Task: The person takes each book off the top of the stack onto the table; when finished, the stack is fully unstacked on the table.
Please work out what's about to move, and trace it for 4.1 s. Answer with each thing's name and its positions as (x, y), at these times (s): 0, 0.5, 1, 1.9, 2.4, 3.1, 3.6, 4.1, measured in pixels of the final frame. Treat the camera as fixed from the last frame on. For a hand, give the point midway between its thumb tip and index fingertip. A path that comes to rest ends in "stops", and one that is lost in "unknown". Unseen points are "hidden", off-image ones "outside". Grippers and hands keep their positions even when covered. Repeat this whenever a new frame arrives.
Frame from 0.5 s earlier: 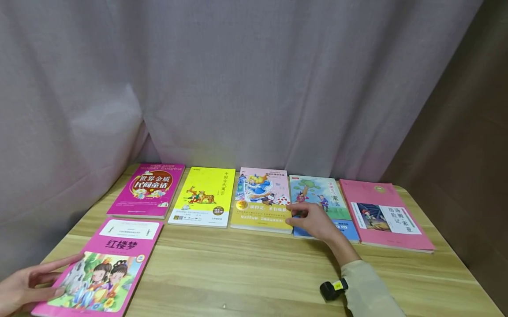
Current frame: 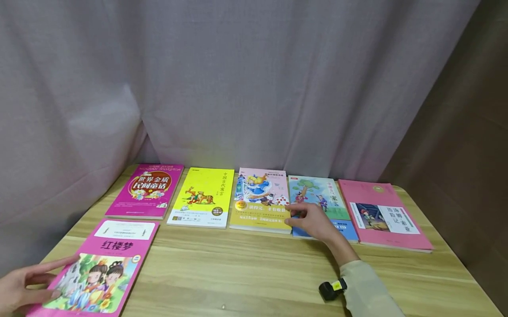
magenta book with two cartoon children: (102, 269) (105, 260) stops
left hand: (85, 273) (101, 250) (176, 225) (234, 202) (245, 202) (253, 204) stops

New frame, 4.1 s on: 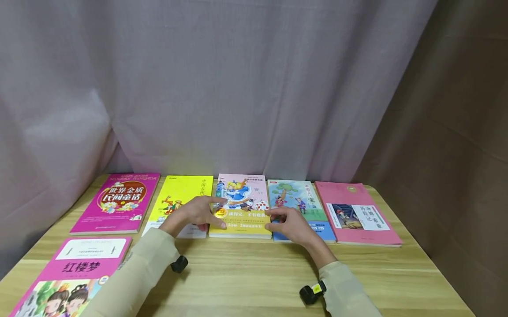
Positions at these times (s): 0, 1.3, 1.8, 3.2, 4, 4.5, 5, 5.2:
pink and yellow Alice in Wonderland book: (240, 205) (238, 204) (234, 206) (219, 189) (170, 241) (171, 277) (159, 290) (159, 290)
left hand: (236, 212) (232, 212) (224, 209) (206, 194) (143, 252) (138, 294) (134, 309) (135, 310)

